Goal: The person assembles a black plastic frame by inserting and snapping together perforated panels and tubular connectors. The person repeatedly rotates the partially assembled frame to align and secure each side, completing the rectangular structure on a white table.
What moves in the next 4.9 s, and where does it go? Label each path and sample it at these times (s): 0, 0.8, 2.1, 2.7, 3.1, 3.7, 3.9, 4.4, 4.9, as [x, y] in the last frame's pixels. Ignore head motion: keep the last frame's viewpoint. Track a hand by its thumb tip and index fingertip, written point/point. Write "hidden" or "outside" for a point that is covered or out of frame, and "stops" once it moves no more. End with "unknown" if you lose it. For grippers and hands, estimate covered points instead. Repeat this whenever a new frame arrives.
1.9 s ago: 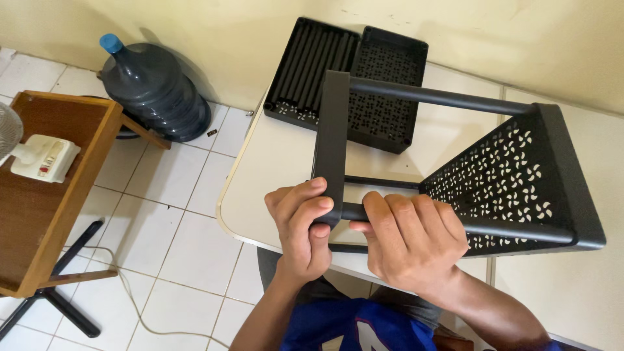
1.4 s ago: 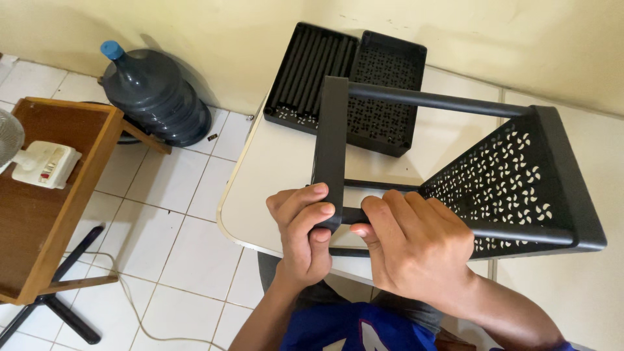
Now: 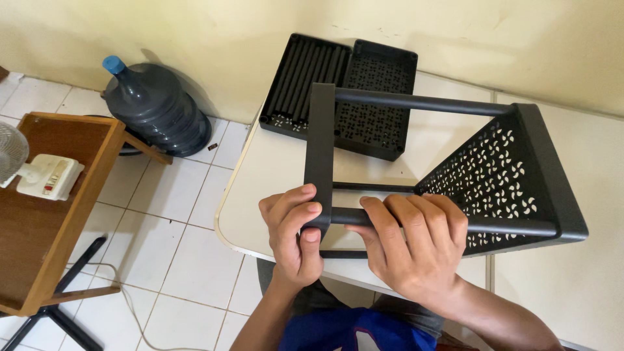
right hand: [353, 222]/[374, 203] [349, 223]/[378, 219] [358, 226]/[376, 204] [358, 221]/[379, 214] [353, 229]/[373, 213] [355, 221]/[372, 207] [355, 220]/[372, 214] [358, 223]/[377, 203] [354, 218]/[375, 205]

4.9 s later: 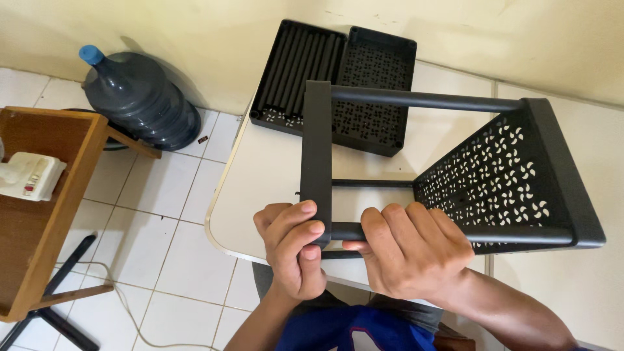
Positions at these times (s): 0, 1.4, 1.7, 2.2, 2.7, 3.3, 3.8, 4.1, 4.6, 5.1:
black plastic rack frame: [430, 175] [429, 176] [433, 179] [429, 179] [429, 181] [429, 183] [426, 178] [436, 177] [419, 187] [425, 183]
left hand: [314, 241]/[318, 222] [310, 240]/[316, 222] [312, 239]/[314, 220] [311, 241]/[315, 222] [311, 242]/[314, 223] [309, 245]/[313, 224] [313, 242]/[316, 223] [318, 242]/[306, 216] [446, 247]/[471, 230] [491, 235]/[489, 218]
right hand: [353, 226]/[375, 211] [353, 233]/[371, 228] [351, 238]/[370, 222] [353, 231]/[378, 210] [353, 236]/[373, 228] [360, 234]/[380, 211] [361, 236]/[380, 229] [384, 235]/[389, 211] [503, 248]/[524, 231] [505, 247]/[558, 219]

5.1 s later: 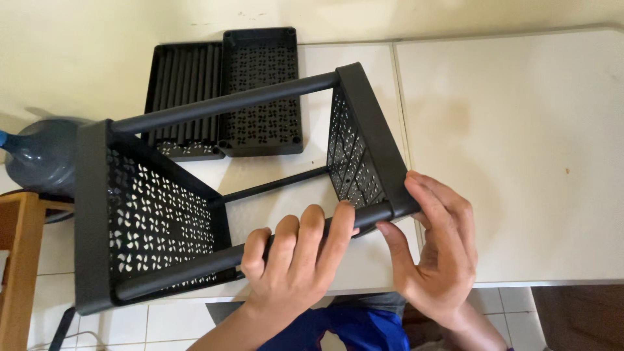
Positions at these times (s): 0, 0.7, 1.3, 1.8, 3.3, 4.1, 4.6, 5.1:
black plastic rack frame: [263, 183] [268, 180] [272, 178] [277, 176] [274, 181] [279, 180] stops
left hand: [348, 220]/[340, 203] [353, 225]/[329, 202] [364, 213]/[334, 199] [369, 221]/[341, 202] [369, 210]/[351, 191] [373, 221]/[350, 197] [366, 210]/[343, 195] [374, 216]/[346, 202]

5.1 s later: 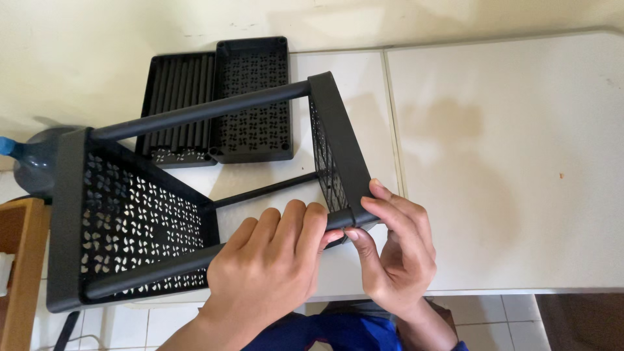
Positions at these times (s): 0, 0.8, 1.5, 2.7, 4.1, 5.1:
black plastic rack frame: [244, 189] [244, 194] [245, 193] [242, 195] [222, 204] [204, 206]
left hand: [332, 225]/[306, 211] [328, 230]/[301, 214] [331, 232]/[315, 205] [332, 239]/[313, 206] [269, 267]/[242, 245] [149, 289]/[120, 284]
right hand: [352, 227]/[369, 201] [351, 231]/[368, 204] [352, 229]/[371, 200] [354, 228]/[371, 198] [329, 241]/[330, 217] [154, 282]/[156, 258]

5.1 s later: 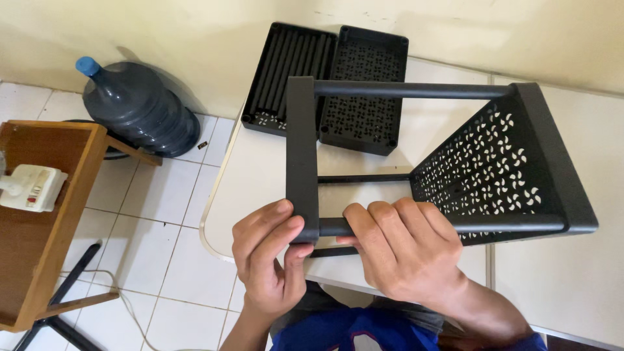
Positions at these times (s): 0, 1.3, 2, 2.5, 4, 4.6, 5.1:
black plastic rack frame: [421, 168] [418, 164] [419, 165] [416, 161] [415, 170] [409, 180] [407, 177]
left hand: [306, 234]/[297, 221] [309, 232]/[304, 220] [306, 233]/[301, 217] [305, 233]/[302, 219] [313, 225]/[285, 200] [317, 246]/[285, 222] [319, 247]/[295, 225]
right hand: [341, 227]/[356, 204] [339, 226]/[356, 209] [334, 220]/[349, 199] [333, 226]/[346, 208] [348, 222]/[352, 194] [514, 241]/[551, 233] [499, 240]/[528, 219]

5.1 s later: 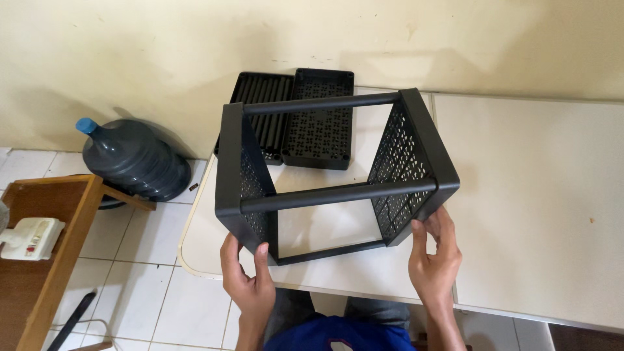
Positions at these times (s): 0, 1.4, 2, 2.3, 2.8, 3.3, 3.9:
black plastic rack frame: [331, 177] [327, 207] [319, 196] [313, 187] [303, 181] stops
left hand: [263, 245]/[241, 228] [248, 210]/[238, 185] [249, 237]/[253, 215] [252, 262]/[246, 237] [261, 272]/[242, 243] [262, 280]/[245, 249] [262, 281]/[248, 249]
right hand: [417, 223]/[436, 202] [395, 183]/[404, 158] [361, 219]/[372, 184] [316, 268]/[313, 240] [278, 272]/[274, 251] [282, 273]/[275, 251] [277, 268]/[283, 249]

